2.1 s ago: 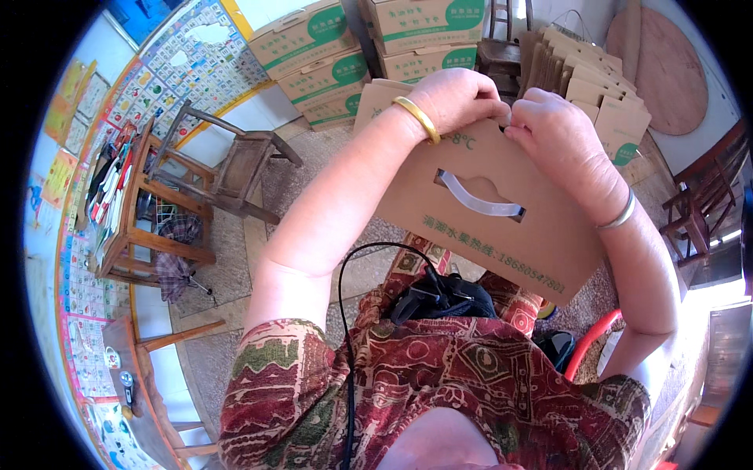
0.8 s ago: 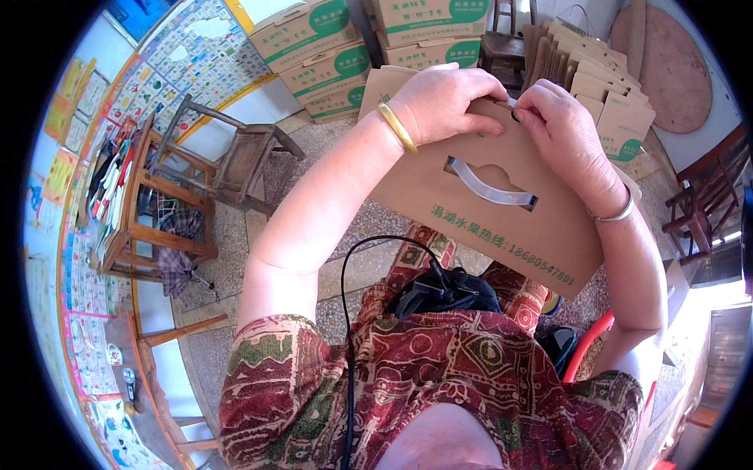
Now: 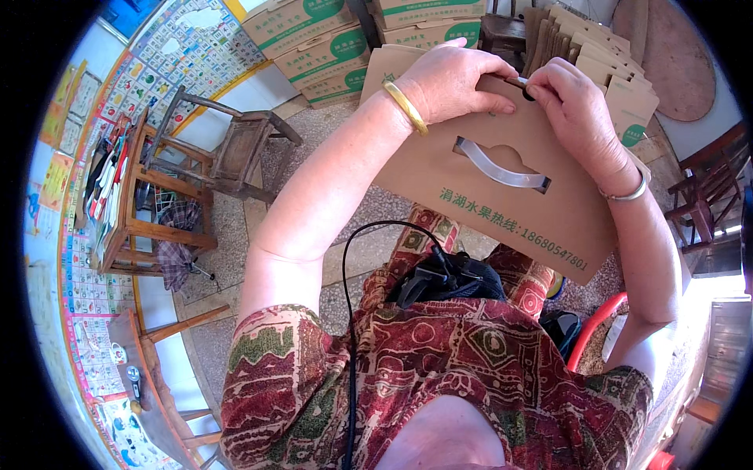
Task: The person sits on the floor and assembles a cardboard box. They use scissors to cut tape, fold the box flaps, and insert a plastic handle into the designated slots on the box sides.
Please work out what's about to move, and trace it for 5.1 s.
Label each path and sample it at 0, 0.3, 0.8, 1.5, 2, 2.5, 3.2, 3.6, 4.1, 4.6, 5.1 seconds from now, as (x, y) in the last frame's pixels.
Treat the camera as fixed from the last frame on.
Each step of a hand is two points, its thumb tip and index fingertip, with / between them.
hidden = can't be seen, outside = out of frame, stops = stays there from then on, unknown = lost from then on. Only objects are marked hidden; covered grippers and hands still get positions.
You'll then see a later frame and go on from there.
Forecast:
brown cardboard box with plastic handle: (501, 167) (496, 175) (500, 170) (494, 180) (489, 181) (499, 184) (494, 185) (492, 188) (493, 185) (494, 189) (490, 196)
left hand: (505, 111)/(512, 81) (499, 117)/(501, 72) (511, 117)/(506, 59) (493, 119)/(501, 80) (510, 112)/(520, 99) (520, 113)/(529, 108) (528, 117)/(534, 111) (525, 115)/(530, 111) (496, 111)/(501, 96) (501, 113)/(502, 104) (493, 119)/(497, 111)
right hand: (536, 87)/(537, 85) (526, 102)/(531, 93) (520, 93)/(515, 71) (563, 137)/(564, 95) (550, 146)/(553, 107) (557, 144)/(552, 93) (556, 131)/(545, 100) (548, 136)/(539, 105) (552, 141)/(539, 104) (549, 142)/(537, 107) (548, 152)/(537, 113)

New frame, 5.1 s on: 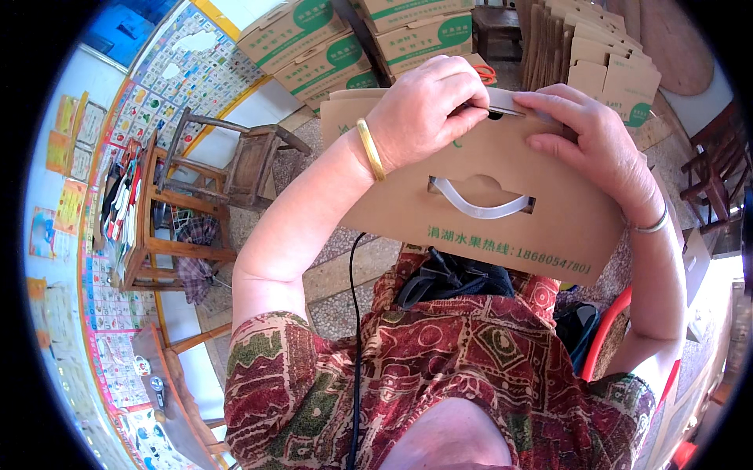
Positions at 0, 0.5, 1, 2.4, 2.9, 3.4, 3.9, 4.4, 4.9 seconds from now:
brown cardboard box with plastic handle: (482, 190) (480, 198) (480, 198) (486, 185) (482, 192) (486, 176) (491, 179) (495, 176) (494, 182)
left hand: (479, 111)/(479, 103) (476, 122)/(483, 109) (474, 112)/(475, 106) (475, 112)/(471, 87) (482, 98)/(476, 95) (487, 85)/(489, 79) (468, 98)/(500, 86) (466, 103)/(496, 84) (467, 107)/(498, 86)
right hand: (540, 139)/(524, 100) (523, 138)/(508, 112) (519, 127)/(512, 111) (525, 111)/(524, 99) (520, 110)/(526, 102) (512, 86)/(516, 82) (521, 98)/(523, 90) (529, 114)/(528, 84) (531, 120)/(520, 93)

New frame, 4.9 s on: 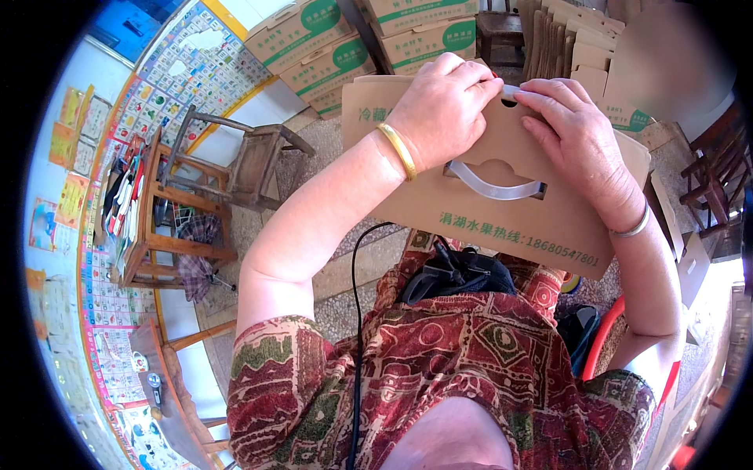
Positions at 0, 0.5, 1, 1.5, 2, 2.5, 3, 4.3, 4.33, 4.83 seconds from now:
brown cardboard box with plastic handle: (497, 179) (492, 177) (496, 151) (486, 128) (487, 130) (488, 147) (483, 137) (497, 148) (497, 149) (498, 141)
left hand: (471, 106)/(501, 86) (481, 109)/(502, 84) (481, 79)/(490, 68) (479, 54)/(479, 24) (409, 54)/(405, 48) (412, 66)/(395, 65) (471, 64)/(476, 46) (518, 78)/(507, 72) stops
right hand: (533, 118)/(522, 92) (528, 117)/(534, 100) (541, 100)/(547, 78) (602, 126)/(608, 97) (604, 127)/(616, 95) (605, 145)/(617, 108) (600, 135)/(607, 103) (533, 82)/(542, 80) (532, 81)/(541, 80) (530, 72)/(540, 76)

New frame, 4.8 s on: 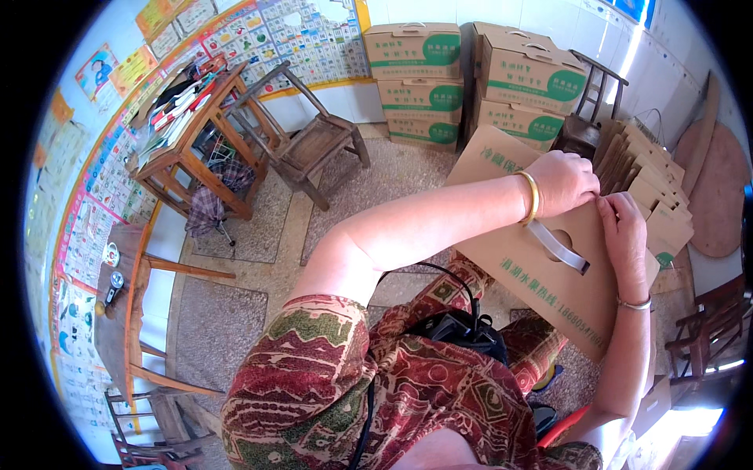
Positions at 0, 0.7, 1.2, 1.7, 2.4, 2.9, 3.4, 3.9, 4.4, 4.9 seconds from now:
brown cardboard box with plastic handle: (553, 242) (547, 246) (537, 272) (531, 283) (527, 282) (528, 281) (522, 277) (518, 279) (524, 281) (527, 287)
left hand: (590, 199)/(588, 194) (585, 194)/(585, 188) (555, 219)/(557, 183) (533, 256)/(549, 215) (500, 289)/(510, 262) (489, 286)/(505, 268) (488, 279)/(509, 245) (502, 267)/(515, 236) (514, 259)/(521, 231) (547, 249)/(531, 219)
right hand: (602, 201)/(606, 206) (600, 210)/(603, 206) (598, 242)/(600, 229) (592, 288)/(600, 250) (566, 329)/(580, 315) (563, 355)/(572, 325) (566, 346)/(571, 326) (577, 312)/(588, 300) (579, 305)/(586, 287) (574, 282)/(587, 277)

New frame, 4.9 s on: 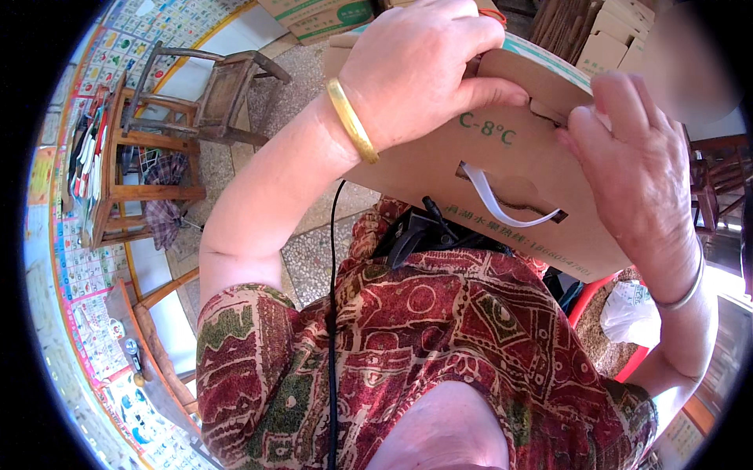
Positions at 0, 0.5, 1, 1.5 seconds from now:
left hand: (517, 97)/(474, 58) (520, 103)/(489, 59) (517, 100)/(554, 64) (519, 106)/(547, 66)
right hand: (575, 142)/(595, 135) (578, 136)/(609, 134) (556, 112)/(586, 108) (555, 117)/(597, 113)

